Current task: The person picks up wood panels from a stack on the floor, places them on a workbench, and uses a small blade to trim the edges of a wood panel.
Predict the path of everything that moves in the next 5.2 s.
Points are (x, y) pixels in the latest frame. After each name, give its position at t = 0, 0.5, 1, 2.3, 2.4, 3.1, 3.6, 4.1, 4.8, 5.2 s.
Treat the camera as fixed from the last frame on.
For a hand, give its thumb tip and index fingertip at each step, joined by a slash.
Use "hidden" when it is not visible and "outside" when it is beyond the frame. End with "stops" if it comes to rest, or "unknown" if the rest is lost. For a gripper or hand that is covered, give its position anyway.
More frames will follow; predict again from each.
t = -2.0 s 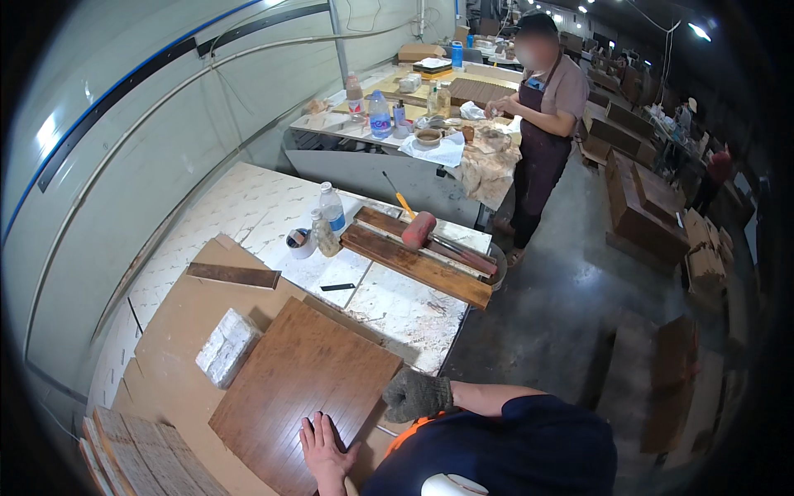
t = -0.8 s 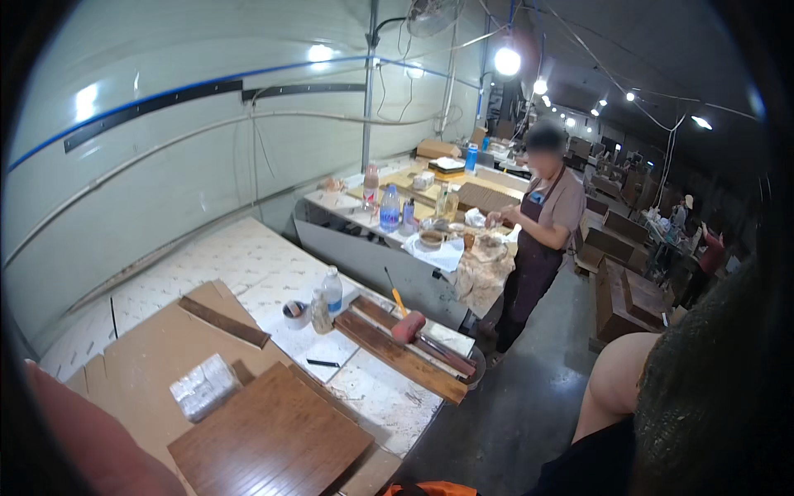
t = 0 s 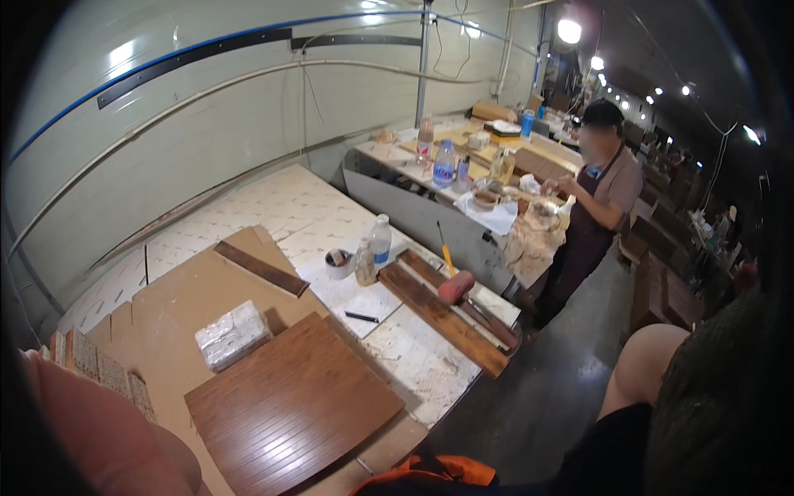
small dark metal blade: (362, 317) (362, 317) (362, 317) outside outside (190, 392) (221, 417) (262, 444) stops
brown grooved wood panel: (293, 409) (293, 409) (293, 409) (293, 409) (293, 409) (293, 409) (293, 409) (254, 434) (268, 429) (280, 424)
left hand: (186, 418)/(69, 345) (281, 451)/(255, 410) outside/(271, 492) outside outside outside outside (214, 454)/(197, 445) (211, 445)/(203, 435) (218, 440)/(210, 432)
right hand: (519, 383)/(546, 344) (445, 336)/(450, 312) (376, 341)/(370, 323) outside outside (201, 392)/(194, 385) (240, 422)/(227, 414) (316, 355)/(320, 329) (344, 349)/(338, 330) (354, 343)/(344, 325)

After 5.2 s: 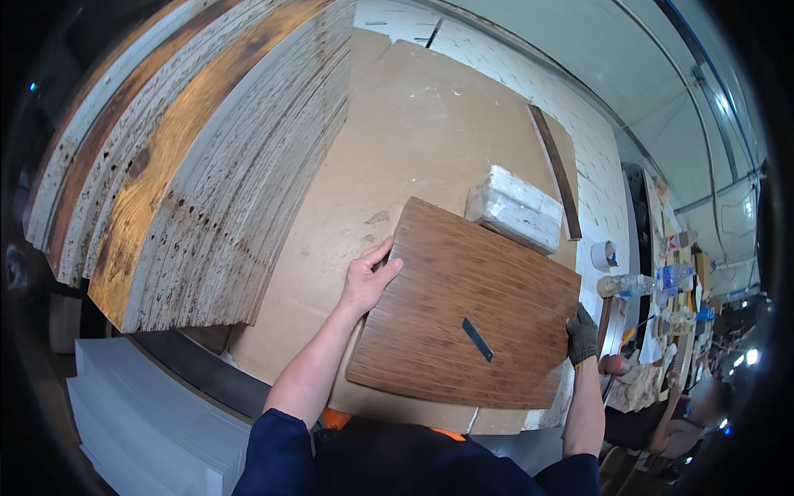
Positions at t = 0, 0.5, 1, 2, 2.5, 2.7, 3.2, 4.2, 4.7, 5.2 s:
left hand: (400, 263)/(391, 241) (408, 266)/(397, 242) (405, 266)/(395, 243) (410, 276)/(395, 243) (410, 276)/(395, 243) (407, 275)/(393, 243) (407, 274)/(391, 239) (409, 266)/(396, 218) stops
right hand: (566, 321)/(572, 300) (573, 324)/(576, 307) (572, 322)/(574, 311) (573, 322)/(569, 316) (575, 325)/(571, 323) (573, 323)/(570, 323) (572, 323)/(575, 303) (563, 324)/(572, 290) (563, 323)/(576, 284) (565, 326)/(574, 284)

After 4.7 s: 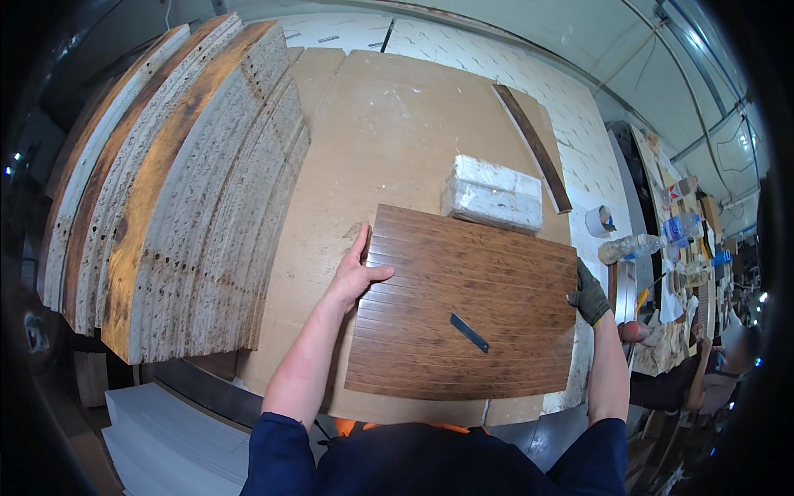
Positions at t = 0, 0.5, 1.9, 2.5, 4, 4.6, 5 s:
left hand: (391, 271)/(368, 225) (392, 271)/(372, 225) (382, 267)/(366, 232) (382, 261)/(366, 230) (355, 382)/(333, 345) (375, 384)/(347, 345) (379, 385)/(349, 347)
right hand: (568, 299)/(574, 257) (570, 303)/(572, 257) (558, 294)/(563, 270) (562, 293)/(569, 269) (532, 394)/(559, 358) (533, 388)/(568, 350) (534, 384)/(563, 354)

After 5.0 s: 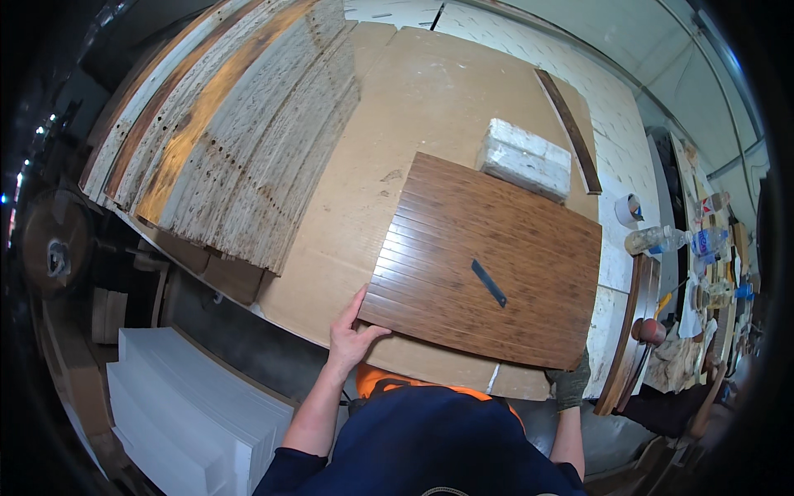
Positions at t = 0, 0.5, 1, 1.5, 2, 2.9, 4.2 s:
brown grooved wood panel: (490, 263) (488, 263) (482, 269) (475, 272) (486, 265) stops

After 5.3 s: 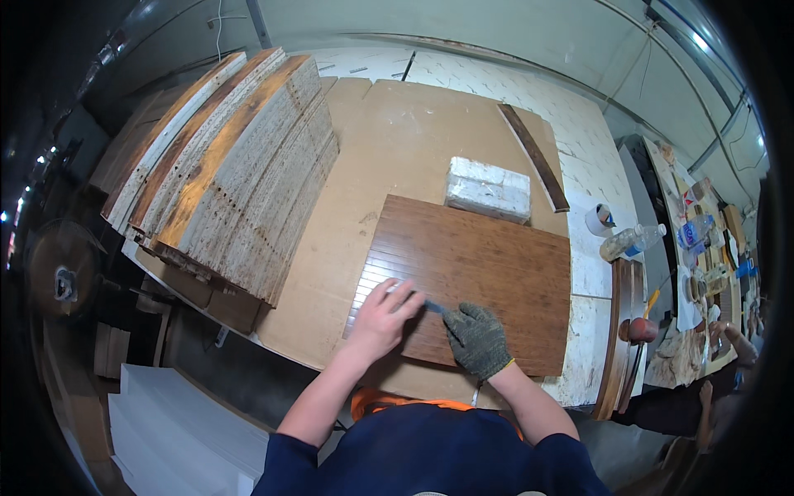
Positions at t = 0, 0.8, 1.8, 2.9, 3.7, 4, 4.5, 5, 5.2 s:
small dark metal blade: (433, 306) (456, 319) (377, 298) (395, 199) (373, 282) (376, 262) (377, 348) (403, 191) (398, 192)
left hand: (404, 313)/(418, 295) (433, 310)/(434, 306) (386, 338)/(384, 330) (403, 367)/(397, 362) stops
right hand: (455, 332)/(447, 314) (466, 334)/(476, 313) (379, 300)/(377, 299) (414, 202)/(403, 193) (400, 286)/(380, 273) (399, 285)/(385, 270) (414, 304)/(406, 293) (416, 195)/(410, 186) (410, 198)/(406, 189)

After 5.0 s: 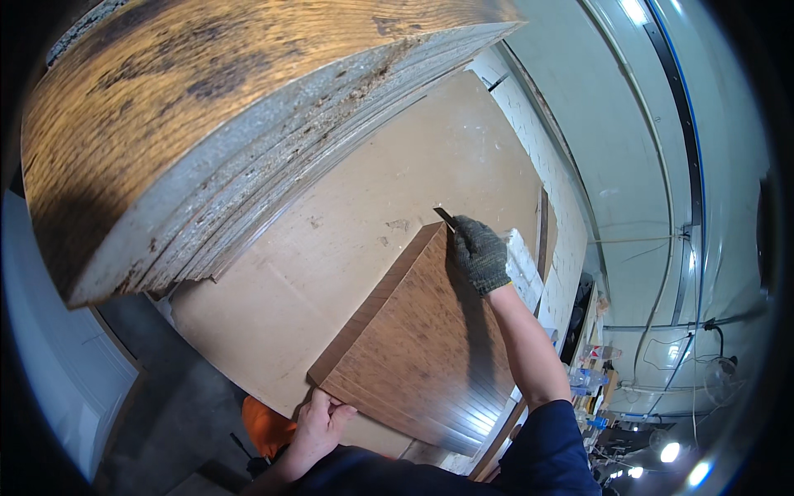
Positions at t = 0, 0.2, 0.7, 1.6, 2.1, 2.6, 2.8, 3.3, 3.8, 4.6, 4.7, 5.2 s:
small dark metal blade: (448, 219) (445, 218) (426, 235) (406, 252) hidden hidden hidden (452, 210) (441, 218) (419, 234) hidden hidden
left hand: (352, 405)/(337, 395) (352, 405)/(336, 396) (351, 406)/(337, 396) (359, 406)/(340, 402) (361, 403)/(340, 399) (358, 404)/(340, 398) (363, 403)/(342, 397) stops
right hand: (460, 236)/(458, 221) (454, 236)/(453, 221) (441, 273)/(428, 241) (401, 324)/(396, 304) (390, 323)/(388, 294) (370, 385)/(362, 362) (367, 406)/(354, 387) (470, 221)/(461, 210) (429, 276)/(427, 268) (426, 275)/(419, 252) (414, 312)/(402, 287) (466, 218)/(458, 209)

